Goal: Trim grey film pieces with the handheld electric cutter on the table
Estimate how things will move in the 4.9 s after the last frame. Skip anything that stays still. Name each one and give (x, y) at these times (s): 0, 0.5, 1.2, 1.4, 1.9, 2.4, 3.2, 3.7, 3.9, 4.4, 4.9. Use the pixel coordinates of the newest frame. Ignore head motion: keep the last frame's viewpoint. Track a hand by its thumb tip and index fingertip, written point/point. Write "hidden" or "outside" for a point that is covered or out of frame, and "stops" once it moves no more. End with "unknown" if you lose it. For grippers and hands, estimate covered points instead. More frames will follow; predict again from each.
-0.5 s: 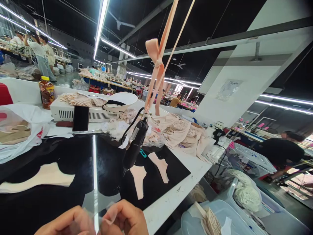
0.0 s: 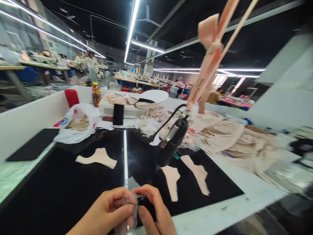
black handheld electric cutter: (173, 142) (173, 142) (173, 142) (173, 142) (173, 142) (173, 142) (173, 142) (173, 142) (171, 138) (147, 148) (149, 148)
grey translucent film piece: (132, 184) (132, 184) (132, 184) (132, 184) (132, 184) (132, 184) (132, 184) (137, 202) stops
grey translucent film piece: (131, 209) (131, 197) (130, 194) (130, 193) (130, 193) (130, 192) (131, 185) hidden hidden hidden hidden
left hand: (137, 206)/(132, 210) (131, 200)/(131, 187) (122, 198)/(120, 205) (121, 198)/(120, 204) (122, 197)/(120, 204) (124, 193)/(129, 195) (134, 201)/(135, 191) (139, 219)/(136, 203) (140, 224)/(136, 205) (142, 227)/(134, 208) (142, 223)/(134, 206)

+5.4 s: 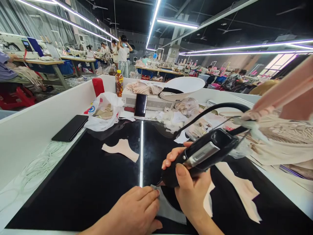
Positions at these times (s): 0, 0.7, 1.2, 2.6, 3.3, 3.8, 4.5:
black handheld electric cutter: (200, 157) (195, 155) (196, 154) (268, 203) (267, 202) (266, 199) (275, 205)
grey translucent film piece: (164, 205) (164, 205) (166, 206) (199, 230) (205, 234) outside (197, 229)
left hand: (166, 223)/(158, 204) (164, 223)/(158, 203) (165, 224)/(160, 205) (177, 223)/(177, 210) (183, 217)/(179, 217) (185, 219)/(180, 218) (180, 218)/(183, 218)
right hand: (177, 161)/(186, 148) (174, 159)/(182, 147) (175, 158)/(184, 145) (232, 207)/(234, 181) (232, 206)/(232, 180) (231, 198)/(234, 177) (236, 208)/(237, 182)

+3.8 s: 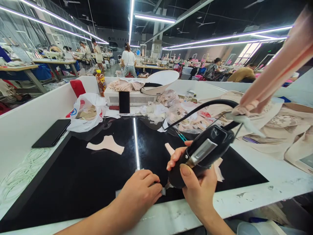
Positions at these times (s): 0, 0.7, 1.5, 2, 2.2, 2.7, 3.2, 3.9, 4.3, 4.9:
black handheld electric cutter: (202, 155) (204, 158) (204, 158) (166, 154) (150, 154) (145, 157) stops
grey translucent film piece: (162, 191) (157, 188) (157, 188) (136, 185) (128, 193) (128, 197) (126, 199) (123, 197) (126, 199) (123, 196)
left hand: (164, 191)/(162, 192) (160, 192)/(164, 192) (152, 198)/(156, 188) (117, 203)/(121, 196) (118, 200)/(121, 200) (117, 205)/(122, 200) (115, 216)/(121, 207) (116, 202)/(117, 203) (115, 205)/(118, 205) (111, 207)/(117, 200)
right hand: (181, 161)/(187, 146) (183, 166)/(188, 149) (180, 166)/(186, 149) (143, 167)/(152, 149) (128, 165)/(140, 146) (122, 171)/(133, 150) (123, 172)/(132, 152) stops

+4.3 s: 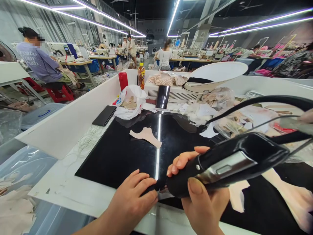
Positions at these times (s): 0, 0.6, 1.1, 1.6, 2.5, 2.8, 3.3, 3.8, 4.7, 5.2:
black handheld electric cutter: (226, 164) (227, 164) (226, 165) (220, 165) (246, 160) (256, 144) (251, 151) (244, 152) (240, 165) (231, 168)
grey translucent film piece: (165, 193) (164, 190) (164, 194) (164, 195) (174, 186) (178, 187) (179, 187) (177, 187) (171, 189) (166, 193)
left hand: (155, 194)/(156, 195) (153, 195)/(157, 191) (152, 201)/(159, 198) (153, 203)/(160, 199) (152, 190)/(157, 188) (163, 187)/(173, 175) (168, 204)/(183, 177) (165, 216)/(184, 176) (164, 217)/(187, 175) (166, 215)/(186, 179)
right hand: (191, 173)/(198, 153) (192, 172)/(197, 152) (190, 174)/(196, 154) (187, 170)/(193, 154) (199, 169)/(211, 146) (212, 147)/(234, 130) (208, 154)/(224, 138) (203, 154)/(217, 141) (200, 169)/(210, 150) (191, 170)/(200, 152)

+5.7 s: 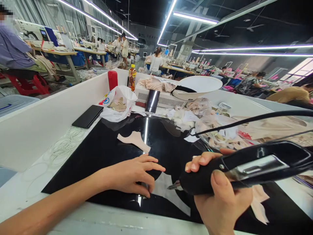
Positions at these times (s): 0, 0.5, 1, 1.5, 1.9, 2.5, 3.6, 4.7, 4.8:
black handheld electric cutter: (247, 168) (242, 167) (229, 164) (230, 168) (224, 172) (243, 192) (251, 170) (238, 167) (241, 173)
grey translucent film piece: (164, 187) (156, 179) (155, 188) (156, 189) (155, 188) (156, 190) (163, 187) (165, 184) (166, 184)
left hand: (149, 198)/(150, 195) (145, 161)/(148, 163) (157, 220)/(166, 179) (157, 223)/(168, 181) (155, 219)/(167, 180) (156, 218)/(169, 183) (158, 190)/(162, 191) (154, 210)/(167, 192) (153, 211)/(167, 191)
right hand: (211, 165)/(223, 154) (207, 163)/(220, 153) (196, 162)/(210, 151) (195, 165)/(209, 154) (193, 170)/(203, 157) (205, 194)/(210, 169) (210, 164)/(225, 155) (203, 164)/(217, 154) (204, 168)/(217, 156)

